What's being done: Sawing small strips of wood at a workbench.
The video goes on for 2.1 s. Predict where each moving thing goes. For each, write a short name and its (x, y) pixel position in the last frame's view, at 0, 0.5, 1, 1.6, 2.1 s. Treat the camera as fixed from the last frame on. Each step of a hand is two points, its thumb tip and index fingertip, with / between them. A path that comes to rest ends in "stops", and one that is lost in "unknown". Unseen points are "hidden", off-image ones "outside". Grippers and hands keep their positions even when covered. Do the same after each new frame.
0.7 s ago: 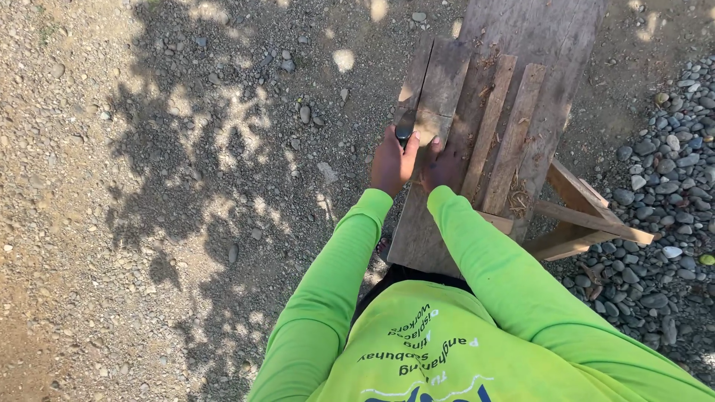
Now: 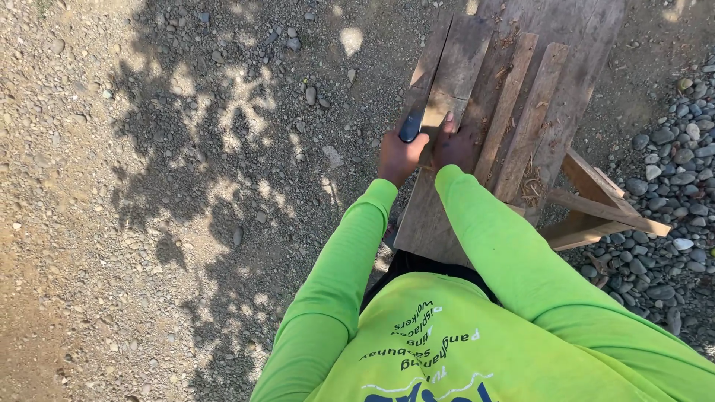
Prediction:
hand saw with blue handle: (413, 118) (394, 194) (390, 191) (408, 176) (402, 179)
left hand: (428, 135)/(418, 138) (397, 235)/(391, 236) (392, 228)/(388, 229) (411, 213)/(402, 215) (407, 214)/(398, 216)
right hand: (450, 113)/(460, 128) (445, 115)/(457, 128) (445, 114)/(463, 121) (447, 139)/(459, 142) (467, 90)/(478, 99)

